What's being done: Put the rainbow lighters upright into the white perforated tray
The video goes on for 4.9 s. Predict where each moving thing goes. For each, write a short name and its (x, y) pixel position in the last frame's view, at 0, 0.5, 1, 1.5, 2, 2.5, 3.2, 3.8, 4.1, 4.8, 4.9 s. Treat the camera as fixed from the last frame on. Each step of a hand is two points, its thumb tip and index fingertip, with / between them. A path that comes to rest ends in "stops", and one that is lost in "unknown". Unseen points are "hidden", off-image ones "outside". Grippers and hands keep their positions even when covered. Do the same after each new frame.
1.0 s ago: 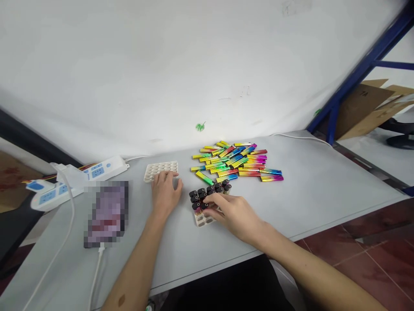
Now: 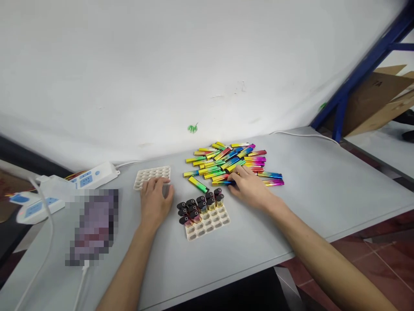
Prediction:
blue-gold rainbow lighter: (222, 181) (238, 176) (245, 175) (244, 175) (241, 175) (233, 184) (205, 216) stops
green-gold rainbow lighter: (198, 184) (198, 184) (198, 184) (198, 184) (198, 184) (198, 184) (198, 184) (198, 184) (198, 184) (237, 173) (242, 170)
right hand: (231, 185)/(230, 184) (234, 167)/(234, 173) (242, 162)/(245, 180) (242, 162)/(245, 180) (242, 160)/(234, 176) (231, 178)/(234, 180) (206, 221)/(204, 213) (217, 179)/(217, 183) (204, 192)/(211, 189) (237, 163)/(238, 162) (242, 158)/(241, 158)

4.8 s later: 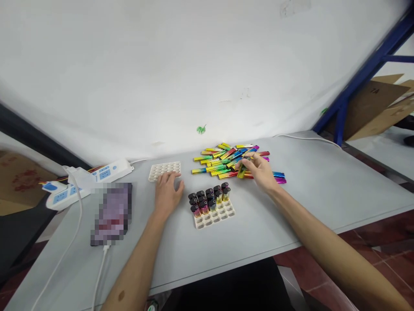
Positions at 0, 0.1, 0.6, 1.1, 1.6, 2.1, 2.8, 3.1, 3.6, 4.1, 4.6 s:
green-gold rainbow lighter: (243, 169) (247, 167) (244, 165) (250, 169) (249, 168) (246, 167) (238, 187) (232, 199) (222, 201) stops
right hand: (243, 159)/(244, 159) (247, 155)/(246, 156) (242, 161)/(241, 160) (249, 158)/(251, 174) (248, 158)/(250, 174) (248, 157)/(242, 171) (243, 193)/(243, 186) (236, 205)/(234, 193) (227, 202)/(225, 199) (252, 169)/(249, 168) (258, 162)/(261, 159)

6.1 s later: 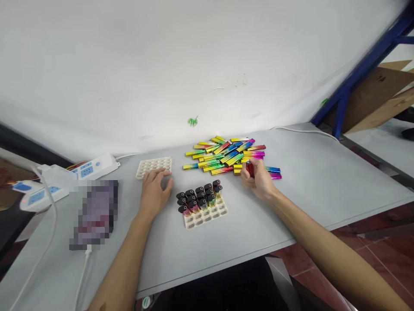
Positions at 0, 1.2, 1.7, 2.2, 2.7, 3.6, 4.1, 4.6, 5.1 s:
red-gold rainbow lighter: (250, 169) (229, 171) (236, 188) (221, 198) stops
green-gold rainbow lighter: hidden hidden hidden hidden hidden hidden hidden (228, 166) (242, 162)
right hand: (247, 157)/(250, 175) (228, 173)/(230, 176) (235, 186)/(237, 180) (220, 205)/(222, 196) (225, 185)/(227, 187) (228, 164)/(241, 159) (229, 166)/(241, 156) (224, 177)/(232, 153) (237, 163)/(240, 152)

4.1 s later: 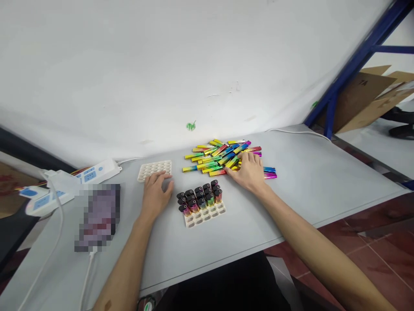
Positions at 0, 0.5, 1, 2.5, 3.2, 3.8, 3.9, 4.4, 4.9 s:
green-gold rainbow lighter: hidden (225, 167) (238, 163) (240, 168) (231, 186) (187, 219) (185, 220) (187, 216) (187, 216)
red-gold rainbow lighter: (218, 173) (218, 173) (218, 173) (218, 173) (218, 173) (218, 173) (218, 173) (218, 173) (232, 170)
left hand: (170, 182)/(171, 177) (170, 182)/(171, 178) (170, 182)/(171, 178) (170, 182)/(171, 178) (170, 182)/(171, 178) (172, 184)/(176, 182) stops
right hand: (226, 167)/(238, 158) (221, 178)/(228, 155) (234, 164)/(236, 154) (237, 159)/(241, 175) (230, 187)/(232, 175) (184, 224)/(187, 219) (181, 226)/(184, 220) (225, 176)/(226, 172) (230, 164)/(235, 164)

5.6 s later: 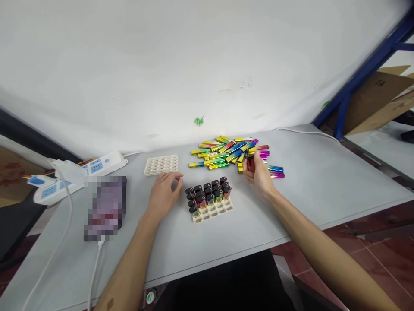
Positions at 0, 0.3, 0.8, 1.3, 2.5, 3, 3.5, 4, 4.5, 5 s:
red-gold rainbow lighter: (250, 163) (253, 166) (250, 166) (248, 166) (224, 203) (203, 208) stops
red-gold rainbow lighter: (246, 173) (246, 173) (246, 173) (246, 173) (246, 173) (246, 173) (246, 173) (238, 173) (239, 164) (246, 168)
right hand: (254, 150)/(246, 169) (251, 155)/(254, 172) (248, 155)/(251, 173) (249, 153)/(244, 174) (227, 204)/(228, 192) (205, 212)/(202, 206) (256, 175)/(254, 170) (247, 176)/(245, 174) (238, 155)/(243, 158) (244, 159)/(246, 174)

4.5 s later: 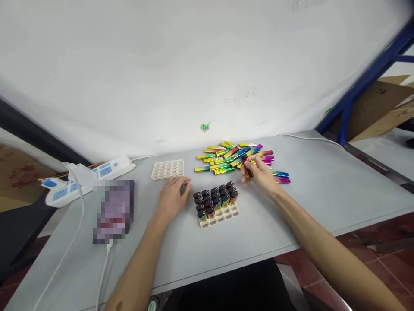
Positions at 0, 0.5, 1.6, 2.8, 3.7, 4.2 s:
red-gold rainbow lighter: (247, 168) (254, 172) (250, 173) (234, 204) (219, 209) (219, 209)
magenta-gold rainbow lighter: (282, 181) (282, 181) (282, 181) (282, 181) (282, 181) (272, 182)
right hand: (245, 159)/(249, 163) (250, 164)/(252, 179) (250, 159)/(247, 179) (239, 209)/(239, 197) (241, 196)/(238, 191) (267, 186)/(265, 182)

